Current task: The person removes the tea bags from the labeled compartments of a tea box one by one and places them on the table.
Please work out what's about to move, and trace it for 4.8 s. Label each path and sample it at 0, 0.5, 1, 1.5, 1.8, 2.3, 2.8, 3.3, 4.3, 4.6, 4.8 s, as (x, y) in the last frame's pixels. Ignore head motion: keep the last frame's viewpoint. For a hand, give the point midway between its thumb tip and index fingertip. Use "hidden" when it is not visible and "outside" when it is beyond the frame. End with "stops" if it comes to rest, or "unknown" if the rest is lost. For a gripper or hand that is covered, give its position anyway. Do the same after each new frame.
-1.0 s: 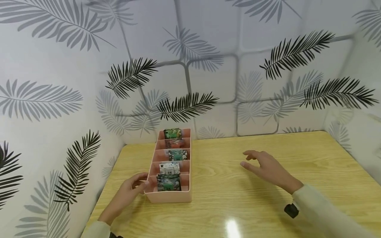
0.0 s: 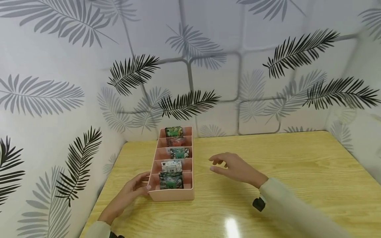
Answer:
dark tea bag with green label: (171, 183) (171, 183) (171, 183) (171, 183) (171, 183) (171, 183) (171, 183) (173, 182) (190, 163) (197, 159) (201, 156)
right hand: (209, 161) (193, 166) (182, 172) (179, 174) (179, 175) (179, 175) (180, 176) (181, 169) (198, 148) (204, 145) (208, 143)

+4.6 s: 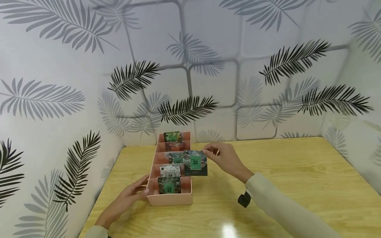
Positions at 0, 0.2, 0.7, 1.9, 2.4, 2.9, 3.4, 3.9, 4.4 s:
dark tea bag with green label: (196, 163) (200, 160) (206, 155) stops
right hand: (203, 149) (207, 147) (212, 144) (214, 144) (214, 145) (212, 146) (215, 144) (215, 144) (205, 146)

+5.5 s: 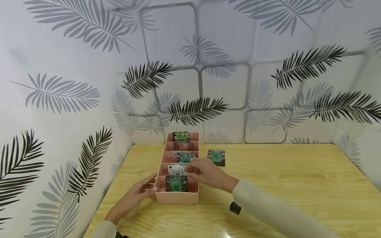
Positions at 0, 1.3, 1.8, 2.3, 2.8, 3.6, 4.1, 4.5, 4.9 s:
dark tea bag with green label: (177, 184) (177, 184) (176, 186) (177, 186) (178, 186) (186, 186) (185, 175) (194, 167) (202, 162)
right hand: (187, 169) (185, 178) (184, 177) (185, 180) (185, 175) (190, 176) (194, 162) (202, 156) (211, 151)

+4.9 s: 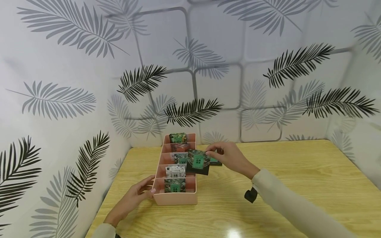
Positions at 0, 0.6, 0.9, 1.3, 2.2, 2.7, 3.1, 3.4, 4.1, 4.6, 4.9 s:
dark tea bag with green label: (198, 162) (210, 157) (215, 156) (220, 154) (232, 154) (235, 156) (236, 155) stops
right hand: (206, 151) (217, 147) (221, 146) (226, 145) (236, 145) (238, 146) stops

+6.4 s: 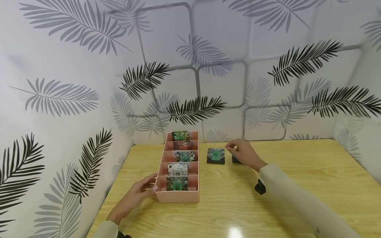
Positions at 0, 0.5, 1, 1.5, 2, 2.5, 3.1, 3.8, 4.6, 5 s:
dark tea bag with green label: (177, 184) (177, 184) (177, 184) (177, 184) (177, 184) (174, 184) (170, 185) (174, 184) (183, 174) (188, 165)
right hand: (224, 146) (210, 152) (196, 159) (189, 173) (187, 176) (183, 174) (176, 177) (180, 174) (189, 161) (195, 154)

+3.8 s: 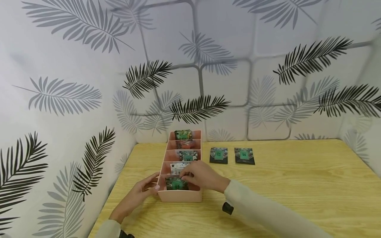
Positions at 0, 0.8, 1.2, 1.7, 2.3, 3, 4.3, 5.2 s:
dark tea bag with green label: (177, 184) (186, 174) (190, 165) (201, 160) (215, 160) (232, 158) (263, 155) (269, 157)
right hand: (182, 174) (192, 160) (197, 154) (207, 149) (220, 148) (237, 148) (265, 144) (270, 145)

